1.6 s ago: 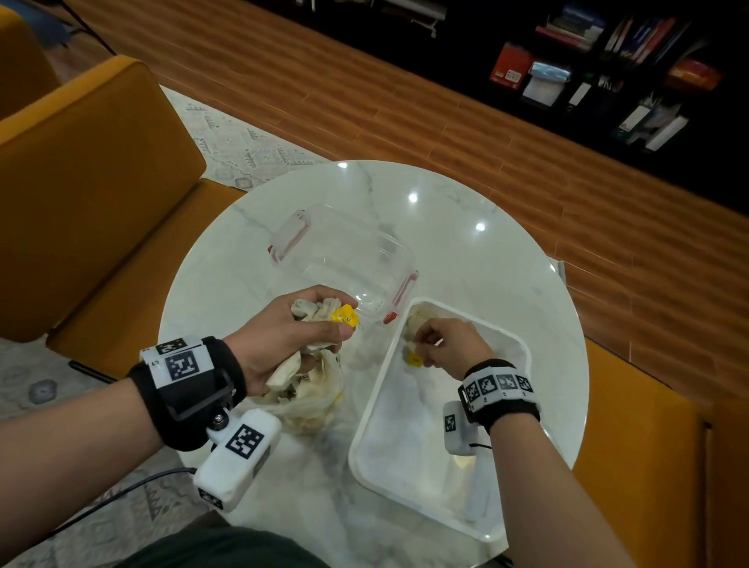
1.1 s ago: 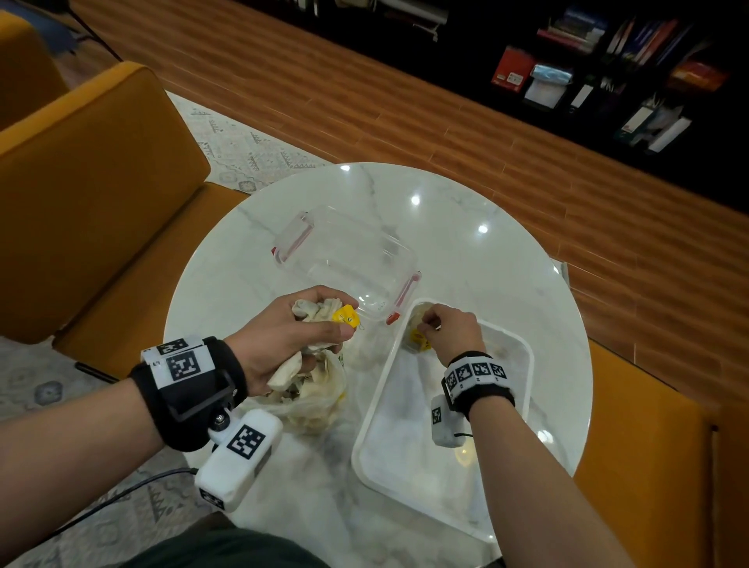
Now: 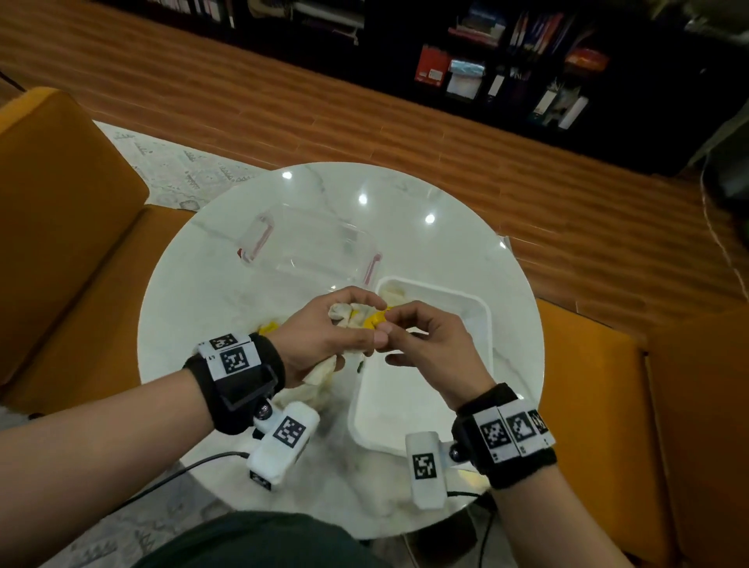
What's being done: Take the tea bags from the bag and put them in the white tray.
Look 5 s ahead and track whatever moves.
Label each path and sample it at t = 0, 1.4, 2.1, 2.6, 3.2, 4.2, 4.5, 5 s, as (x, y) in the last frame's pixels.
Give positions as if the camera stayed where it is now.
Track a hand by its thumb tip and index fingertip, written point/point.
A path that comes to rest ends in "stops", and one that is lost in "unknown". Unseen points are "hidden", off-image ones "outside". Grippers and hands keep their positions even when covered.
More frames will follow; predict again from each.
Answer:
bunch of tea bags: (342, 334) (358, 347) (358, 349) (347, 351) (308, 343) (295, 346) (297, 346) (308, 347)
tea bag with yellow tag: (372, 319) (383, 327) (381, 334) (422, 291) (389, 315) stops
left hand: (385, 337)/(384, 310) (391, 294)/(391, 319) (388, 293)/(399, 332) (366, 325)/(385, 332) (325, 321)/(337, 313) (314, 323)/(324, 315) (316, 322)/(326, 313) (328, 324)/(339, 317)
right hand: (384, 325)/(385, 326) (403, 339)/(404, 332) (401, 322)/(395, 313) (442, 291)/(443, 282) (401, 317)/(395, 308) (391, 317)/(384, 314) (387, 315)/(393, 312) (381, 342)/(377, 336)

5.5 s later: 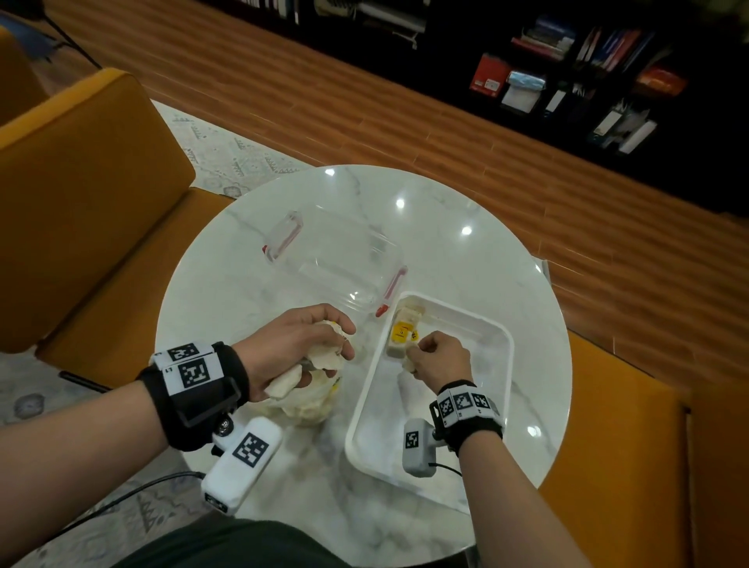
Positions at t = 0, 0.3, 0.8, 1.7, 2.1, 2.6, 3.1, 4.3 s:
bunch of tea bags: (314, 360) (311, 359) (307, 358) (302, 356) (330, 362) (364, 382) (354, 376) (319, 354)
tea bag with yellow tag: hidden hidden hidden hidden hidden (404, 360) (452, 326) (393, 349)
left hand: (340, 339)/(351, 334) (335, 340)/(346, 333) (331, 337)/(342, 331) (332, 337)/(340, 329) (355, 338)/(380, 335) (411, 339)/(414, 370) (382, 375)/(398, 359) (341, 352)/(361, 336)
right hand: (410, 349)/(414, 353) (388, 340)/(396, 349) (392, 348)/(391, 341) (403, 325)/(408, 323) (351, 393)/(345, 357) (424, 361)/(421, 358) (473, 329)/(472, 327) (388, 359)/(407, 346)

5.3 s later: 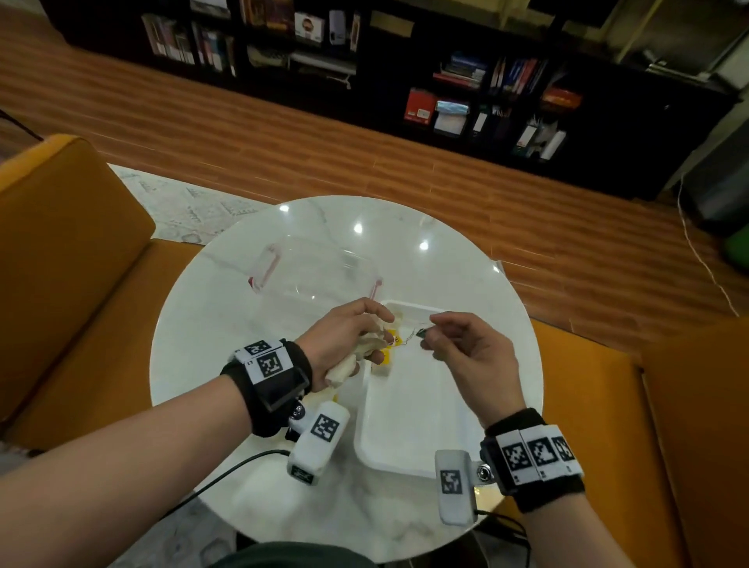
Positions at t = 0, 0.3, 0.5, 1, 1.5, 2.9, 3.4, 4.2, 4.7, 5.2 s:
bunch of tea bags: (358, 355) (364, 358) (364, 363) (363, 374) (382, 335) hidden (309, 363) (354, 355) (376, 368) (380, 356)
tea bag with green tag: (380, 340) (386, 344) (386, 346) (408, 348) (429, 342) (422, 338) (381, 370) stops
tea bag with yellow tag: hidden hidden hidden hidden hidden hidden hidden hidden (396, 355) (411, 347)
left hand: (374, 328)/(389, 322) (382, 332)/(399, 326) (383, 335)/(399, 331) (395, 338)/(400, 345) (421, 337)/(423, 327) (368, 351)/(387, 345) (330, 360)/(328, 339) (372, 357)/(375, 350) (404, 329)/(414, 357) (409, 359)/(412, 345)
right hand: (432, 335)/(432, 323) (423, 352)/(414, 343) (396, 363)/(395, 340) (431, 347)/(435, 344) (444, 336)/(445, 321) (433, 331)/(430, 326) (387, 365)/(385, 364) (391, 369)/(385, 339) (416, 359)/(410, 349) (427, 345)/(422, 344)

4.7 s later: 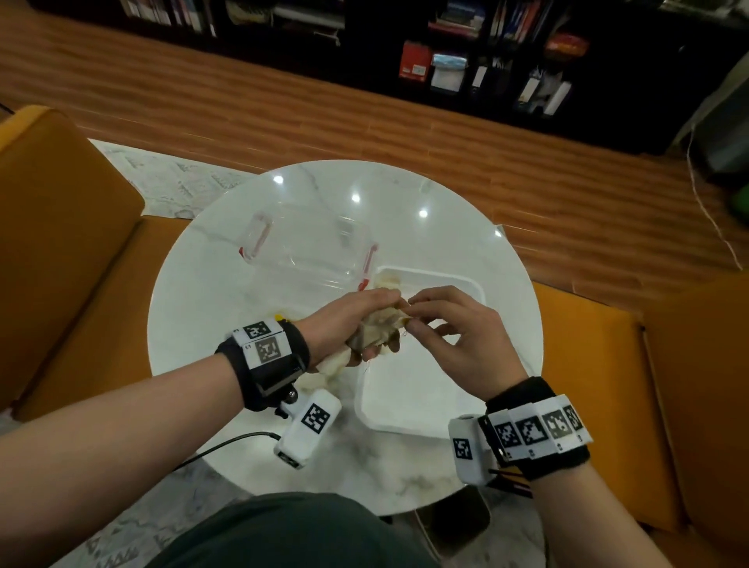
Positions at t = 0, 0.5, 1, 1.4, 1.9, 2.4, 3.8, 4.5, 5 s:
bunch of tea bags: (372, 331) (375, 320) (369, 321) (353, 317) (324, 334) (319, 331) (364, 339) (352, 324) (316, 316)
tea bag with yellow tag: (392, 319) (407, 310) (401, 310) (404, 306) (382, 345) (378, 337) hidden (377, 335) (377, 335)
tea bag with yellow tag: hidden hidden hidden hidden hidden hidden (392, 322) (407, 329) (379, 345)
left hand: (399, 291)/(410, 319) (405, 321)/(408, 307) (400, 323)/(395, 319) (378, 320)/(381, 309) (331, 319)/(360, 313) (327, 311)/(353, 304) (387, 304)/(395, 326) (353, 324)/(373, 317) (322, 308)/(326, 302)
right hand: (412, 321)/(406, 310) (423, 307)/(418, 305) (418, 305)/(415, 306) (417, 305)/(421, 306) (383, 345)/(385, 342) (381, 329)/(388, 324) (408, 316)/(399, 311) (417, 327)/(416, 327) (384, 341)/(388, 341)

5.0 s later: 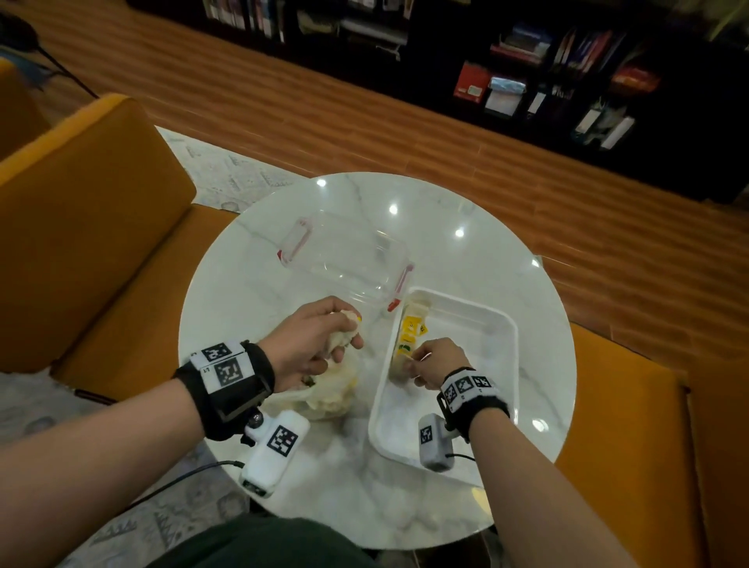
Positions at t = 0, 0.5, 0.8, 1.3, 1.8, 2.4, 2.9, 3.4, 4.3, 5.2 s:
bunch of tea bags: (344, 331) (359, 328) (391, 340) (403, 356) (374, 342) (343, 327) (373, 330) (408, 353) hidden hidden
tea bag with yellow tag: hidden hidden hidden (445, 340) (458, 337) (402, 369) (403, 379) stops
left hand: (351, 325)/(356, 319) (368, 329)/(372, 325) (401, 332)/(415, 322) (438, 321)/(441, 345) (407, 350)/(417, 342) (348, 326)/(355, 322) (362, 339)/(377, 314) (405, 345)/(426, 331) (423, 345)/(421, 340) (413, 335)/(420, 330)
right hand: (407, 364)/(410, 364) (418, 344)/(421, 341) (417, 350)/(411, 309) (452, 336)/(451, 331) (459, 329)/(463, 336) (409, 370)/(412, 369) (420, 362)/(425, 349) (441, 365)/(418, 338) (444, 344)/(446, 340) (436, 369)/(440, 363)

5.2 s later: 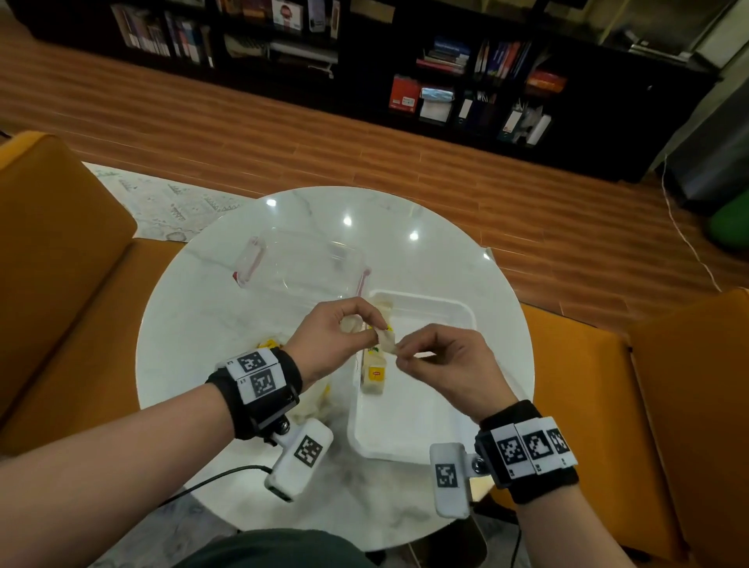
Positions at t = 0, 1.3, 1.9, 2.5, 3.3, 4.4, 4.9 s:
tea bag with yellow tag: (387, 341) (374, 385) stops
tea bag with yellow tag: (351, 323) (327, 330) (379, 351) (388, 347) (372, 359) (370, 382) (373, 385)
left hand: (376, 334)/(381, 328) (338, 333)/(335, 321) (384, 352)/(376, 342) (388, 349)/(387, 345) (369, 356)/(382, 338) (359, 424)/(360, 369) (360, 423)/(360, 367)
right hand: (401, 362)/(404, 356) (378, 383)/(380, 378) (376, 365)/(384, 325) (407, 351)/(406, 323) (380, 356)/(378, 345) (371, 382)/(368, 382) (378, 407)/(386, 397)

